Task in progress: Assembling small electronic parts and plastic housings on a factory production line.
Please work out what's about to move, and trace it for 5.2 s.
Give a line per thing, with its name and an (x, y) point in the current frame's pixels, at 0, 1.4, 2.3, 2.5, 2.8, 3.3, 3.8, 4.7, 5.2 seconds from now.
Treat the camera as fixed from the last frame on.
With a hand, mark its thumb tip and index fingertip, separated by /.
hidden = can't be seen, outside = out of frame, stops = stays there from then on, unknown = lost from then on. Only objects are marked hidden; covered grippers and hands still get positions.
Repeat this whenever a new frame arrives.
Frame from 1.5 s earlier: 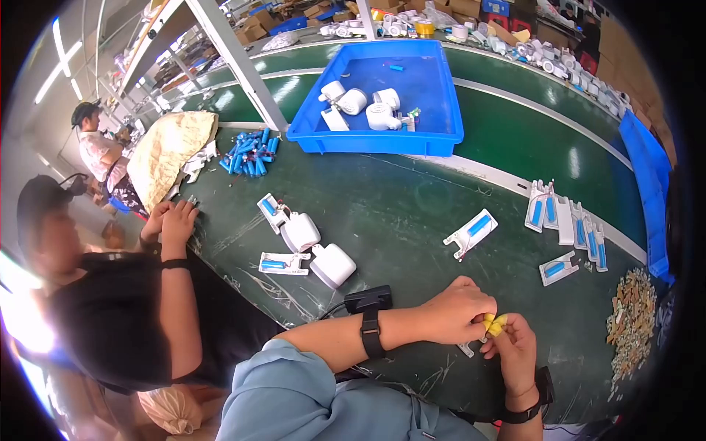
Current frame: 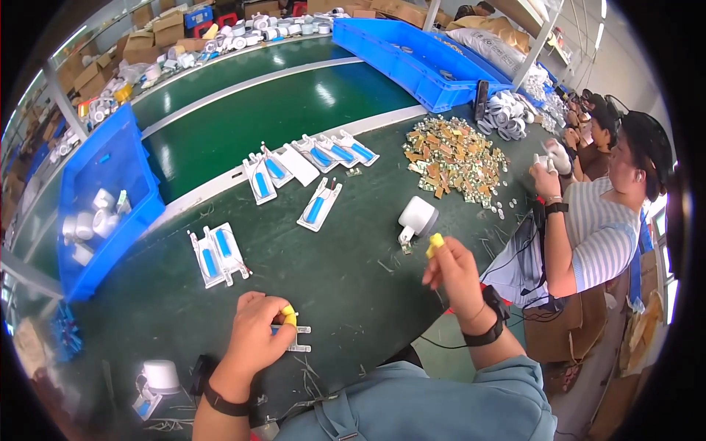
white battery holder with blue cell: (287, 336) (285, 339) (287, 346) (290, 349) (289, 350) (269, 351) (264, 353) (134, 388) (106, 402)
white lamp head with circuit board: (417, 217) (314, 261) (311, 269) (311, 270) (310, 269) (308, 276) (303, 279) (142, 356) (94, 350)
left hand: (286, 324)/(287, 313) (276, 321)/(273, 308) (280, 328)/(278, 315) (281, 329)/(280, 317) (280, 329)/(283, 316) (271, 334)/(274, 323) (268, 337)/(273, 323) (122, 362)/(117, 352) (225, 290)/(242, 269)
right hand: (437, 241)/(428, 256) (302, 309)/(297, 314) (307, 318)/(299, 314) (306, 319)/(299, 313) (306, 319)/(299, 311) (301, 326)/(283, 326) (296, 328)/(283, 332) (295, 343)/(289, 342) (296, 341)/(293, 346)

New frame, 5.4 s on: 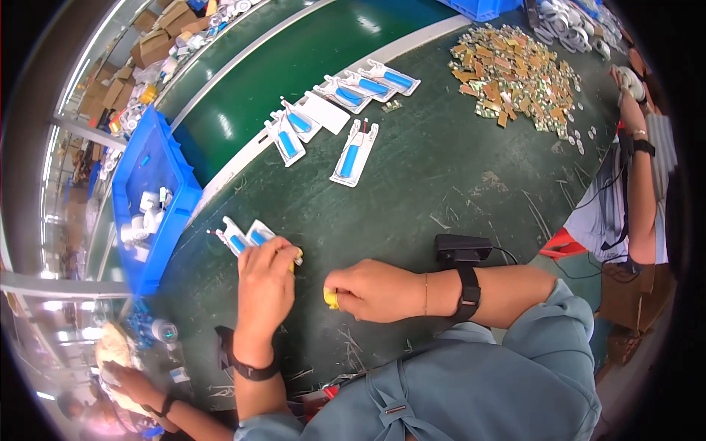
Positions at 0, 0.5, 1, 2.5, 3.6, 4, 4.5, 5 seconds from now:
white battery holder with blue cell: (263, 237) (323, 291) (334, 293) (326, 289) (309, 295) (314, 306) (320, 305) (305, 307)
white lamp head with circuit board: hidden hidden (525, 133) (441, 163) (337, 217) (331, 225) (333, 223) (331, 230)
left hand: (285, 270)/(294, 255) (313, 286)/(315, 269) (322, 282)/(319, 267) (329, 274)/(324, 262) (313, 282)/(312, 266) (318, 290)/(316, 274) (320, 288)/(319, 275) (307, 294)/(310, 278)
right hand: (340, 302)/(335, 302) (344, 283)/(342, 267) (342, 275)/(339, 267) (425, 201)/(421, 209) (345, 273)/(338, 272) (350, 279)/(347, 280) (351, 271)/(346, 275) (342, 286)/(340, 291)

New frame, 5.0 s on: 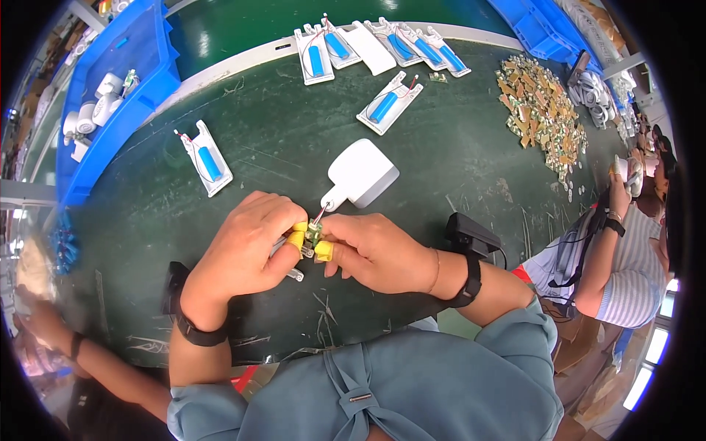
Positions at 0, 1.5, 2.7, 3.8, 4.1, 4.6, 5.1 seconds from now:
white battery holder with blue cell: (291, 261) (136, 285) (93, 294) (93, 294) (93, 294) hidden hidden
white lamp head with circuit board: (362, 174) (160, 256) (94, 266) (94, 266) hidden hidden hidden
white battery holder with blue cell: (207, 161) (207, 161) (316, 266) (314, 270) stops
left hand: (286, 243)/(299, 224) (117, 262)/(116, 247) (300, 237)/(305, 217) (308, 246)/(312, 228) (308, 252)/(310, 235) (308, 246)/(308, 227) (307, 246)/(309, 227)
right hand: (332, 244)/(326, 249) (328, 263)/(321, 263) (329, 233)/(325, 222) (337, 234)/(326, 224) (335, 240)/(325, 231) (334, 240)/(329, 226) unknown

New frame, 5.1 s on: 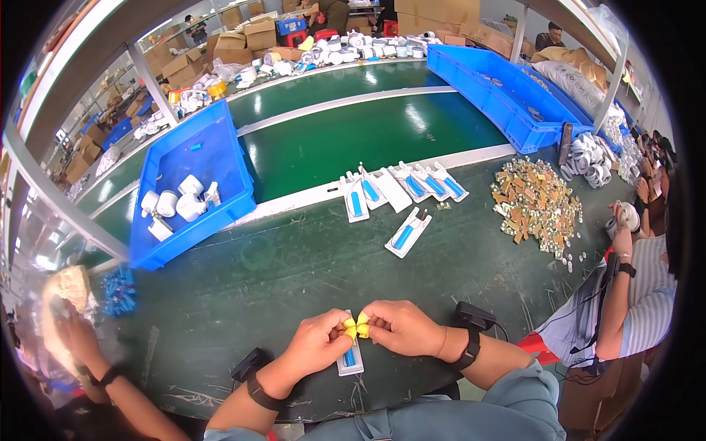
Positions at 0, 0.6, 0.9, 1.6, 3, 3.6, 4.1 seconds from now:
white lamp head with circuit board: hidden hidden hidden hidden (521, 250) (521, 250) (442, 234)

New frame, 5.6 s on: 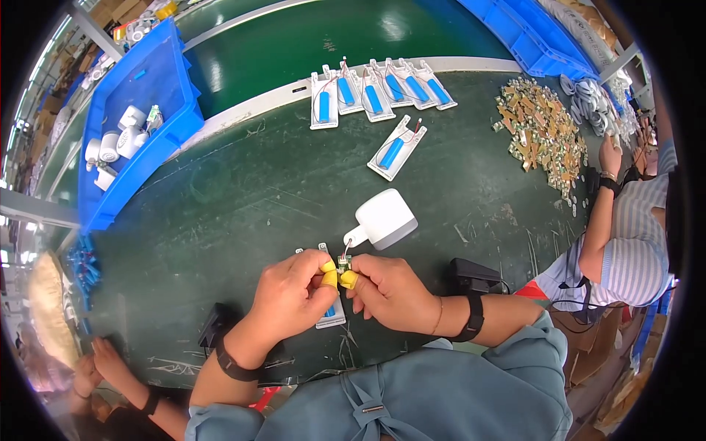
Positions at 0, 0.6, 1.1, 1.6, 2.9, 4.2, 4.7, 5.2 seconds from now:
white battery holder with blue cell: (328, 303) (334, 308) (316, 307) (322, 307) hidden hidden (101, 339) (101, 339)
white lamp head with circuit board: (385, 218) (385, 218) (373, 226) (361, 227) (94, 303) stops
white battery holder with blue cell: hidden hidden hidden hidden hidden (148, 323) (184, 283) (280, 282)
bunch of blue batteries: hidden hidden hidden hidden (80, 263) (153, 236) (191, 228) (191, 228)
left hand: (328, 283)/(327, 266) (329, 286)/(332, 267) (308, 291)/(320, 274) (305, 292)/(317, 277) (91, 268)/(81, 275) (127, 241)/(125, 217) (203, 312)/(180, 288) (281, 323)/(279, 306)
right hand: (355, 279)/(354, 285) (356, 277)/(352, 285) (341, 288)/(323, 296) (338, 293)/(330, 305) (361, 294)/(348, 296) (353, 295)/(340, 295) (352, 295)/(341, 295) (374, 229)/(367, 203)

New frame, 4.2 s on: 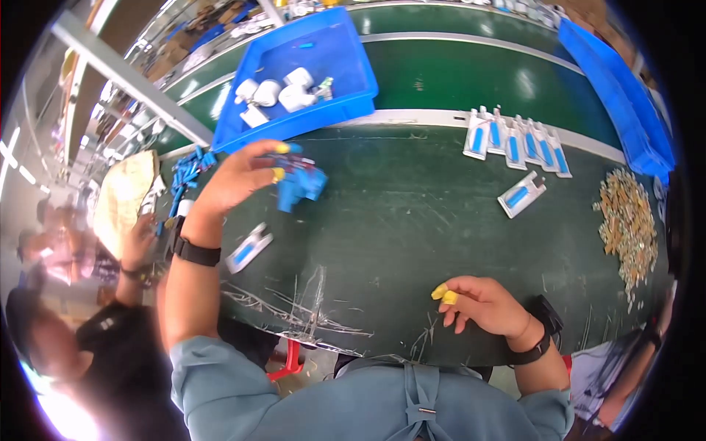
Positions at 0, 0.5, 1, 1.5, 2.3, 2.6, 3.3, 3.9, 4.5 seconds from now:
white battery holder with blue cell: (520, 195) (520, 195) (520, 195) (482, 218) (433, 139) stops
white battery holder with blue cell: (248, 249) (307, 231) (397, 263) (454, 212) (404, 148) stops
bunch of blue batteries: (298, 180) (335, 189) (335, 189) (335, 189) (334, 186) (329, 191) (347, 197) (337, 185) (300, 189)
single blue battery: hidden hidden hidden hidden hidden (367, 190) (374, 205) (376, 181) (463, 253)
left hand: (269, 173)/(274, 153) (305, 264)/(297, 234) (376, 301)/(383, 284) (430, 241)/(436, 229) (331, 231)/(325, 198) (157, 255)/(179, 230) (346, 240)/(346, 218) (384, 226)/(383, 188) (386, 223)/(393, 199)
right hand: (449, 300)/(437, 297) (447, 299)/(437, 297) (488, 250)/(491, 227) (473, 258)/(473, 244) (378, 219)/(364, 207) (392, 222)/(376, 214) (381, 239)/(371, 235) (396, 180)/(365, 166) (477, 262)/(470, 243)

